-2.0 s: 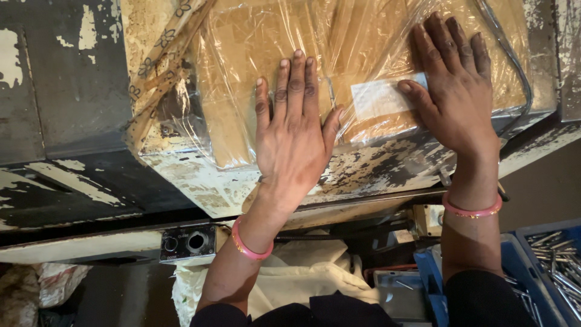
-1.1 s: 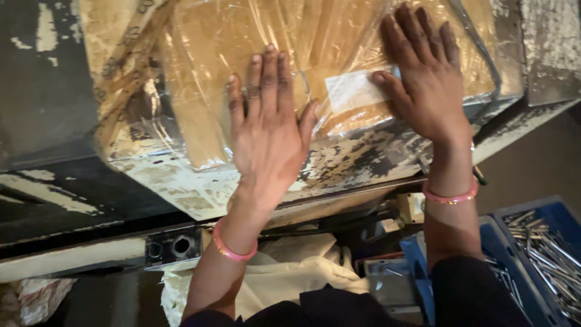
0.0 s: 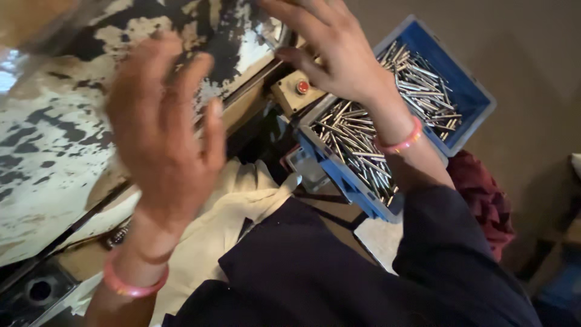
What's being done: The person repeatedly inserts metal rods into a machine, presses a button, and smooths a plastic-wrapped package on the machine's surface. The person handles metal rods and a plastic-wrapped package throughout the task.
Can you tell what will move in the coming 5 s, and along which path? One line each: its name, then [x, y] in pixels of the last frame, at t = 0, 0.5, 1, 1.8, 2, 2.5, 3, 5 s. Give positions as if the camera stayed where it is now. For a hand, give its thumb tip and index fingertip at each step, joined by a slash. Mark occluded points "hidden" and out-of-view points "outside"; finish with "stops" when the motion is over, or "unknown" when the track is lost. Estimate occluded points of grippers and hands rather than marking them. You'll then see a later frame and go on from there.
sliding machine door with plastic-wrapped cardboard cover: [82, 91] [82, 91] [171, 86] outside outside outside outside outside
metal rod: hidden hidden hidden [326, 76] [291, 70] [122, 35] outside hidden
left hand: [209, 93]/[194, 57] [299, 47]/[283, 20] [303, 20]/[298, 25] [142, 91]/[150, 105] [50, 164]/[65, 175] [46, 209]/[65, 225] [75, 220]/[85, 222] [90, 230]/[62, 226]
right hand: [289, 56]/[281, 18] [359, 116]/[350, 111] [352, 122]/[346, 116] [330, 79]/[323, 74] [297, 70]/[288, 69] [113, 36]/[108, 38] outside unknown

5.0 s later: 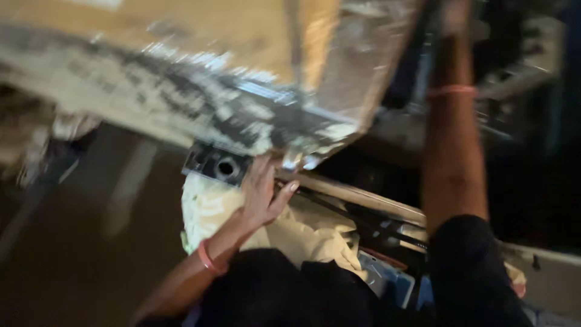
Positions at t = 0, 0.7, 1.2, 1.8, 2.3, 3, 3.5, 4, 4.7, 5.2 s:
sliding machine door with plastic-wrapped cardboard cover: [209, 64] [209, 64] [209, 64] [209, 64] [209, 64] [279, 58] [299, 98] [370, 116] [552, 68] [552, 68]
metal rod: hidden hidden hidden hidden [424, 13] [417, 100] hidden hidden hidden hidden
black selector knob: [200, 160] [191, 167] [189, 162] [186, 160] hidden hidden [239, 151] stops
left hand: [287, 182]/[280, 165] [190, 167]/[185, 169] [183, 159]/[194, 170] [187, 168]/[184, 163] [244, 156]/[236, 144] [283, 118]/[279, 115] [289, 129]/[273, 103] [428, 192]/[424, 163] [554, 207]/outside [518, 26]/outside

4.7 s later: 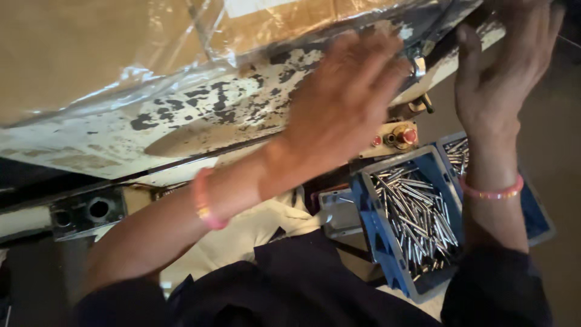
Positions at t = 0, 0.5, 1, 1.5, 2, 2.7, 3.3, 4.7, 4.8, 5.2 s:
left hand: [382, 94]/[399, 58] outside outside outside outside outside outside stops
right hand: [473, 51]/[491, 27] outside outside outside outside outside outside stops

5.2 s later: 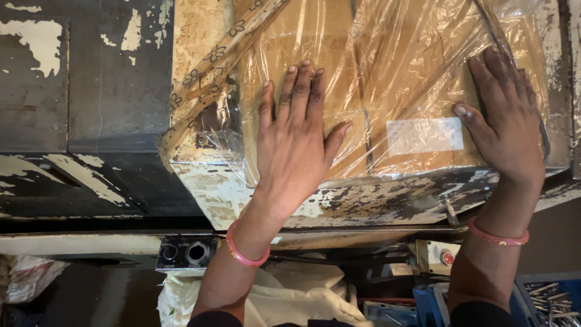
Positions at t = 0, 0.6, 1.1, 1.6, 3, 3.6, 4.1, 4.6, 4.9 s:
sliding machine door with plastic-wrapped cardboard cover: [365, 114] [365, 114] [365, 114] [365, 114] [365, 114] [365, 114] [365, 114] [336, 181] [296, 175]
metal rod: hidden hidden hidden hidden hidden hidden hidden [461, 264] [443, 243]

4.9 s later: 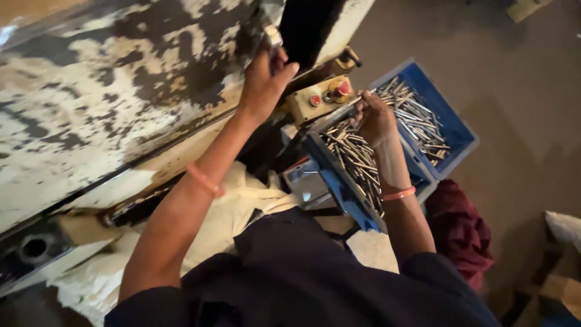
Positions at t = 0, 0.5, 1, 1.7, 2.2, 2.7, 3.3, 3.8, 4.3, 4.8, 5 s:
sliding machine door with plastic-wrapped cardboard cover: [123, 86] outside outside outside outside outside outside stops
metal rod: [350, 104] [240, 71] outside outside outside hidden hidden hidden hidden hidden hidden
black selector knob: [12, 249] [12, 249] [12, 249] [12, 249] [12, 249] [12, 249] [12, 249] [45, 247] [44, 252] [62, 262] [71, 264]
left hand: [295, 67]/[282, 62] [100, 159]/[105, 156] [116, 178]/[126, 186] [126, 187]/[126, 185] [121, 190]/[126, 188] [128, 189]/[129, 186] [77, 226]/[58, 222] [37, 246]/[37, 250] [34, 254]/[29, 259] [62, 260]/[52, 275] [74, 265]/[67, 269]
right hand: [368, 94]/[361, 95] [248, 65]/[238, 66] outside outside outside outside outside outside outside outside outside

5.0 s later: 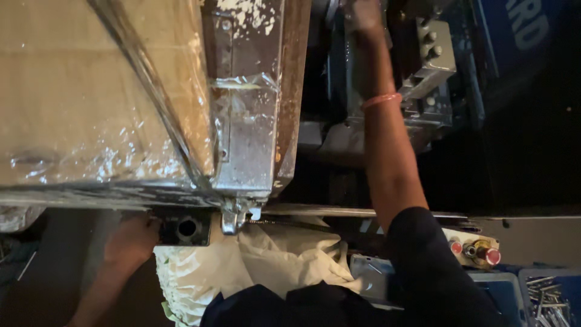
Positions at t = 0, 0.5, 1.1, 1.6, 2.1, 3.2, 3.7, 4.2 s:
sliding machine door with plastic-wrapped cardboard cover: [136, 109] [136, 109] [136, 109] [131, 87] [213, 157] [335, 155] [336, 147] [336, 147]
black selector knob: [158, 227] [156, 222] [158, 209] [182, 220] stops
left hand: [159, 228]/[152, 227] [147, 217]/[157, 222] [165, 208]/[145, 212] [224, 200]/[226, 174] [202, 188]/[186, 169] [462, 200]/[465, 155] [452, 163]/[482, 124] [417, 47]/outside
right hand: outside outside outside/[335, 3] [395, 7]/[346, 52] [478, 202]/[469, 184] [436, 223]/[438, 202] [526, 186]/[514, 172] [508, 45]/[540, 10]

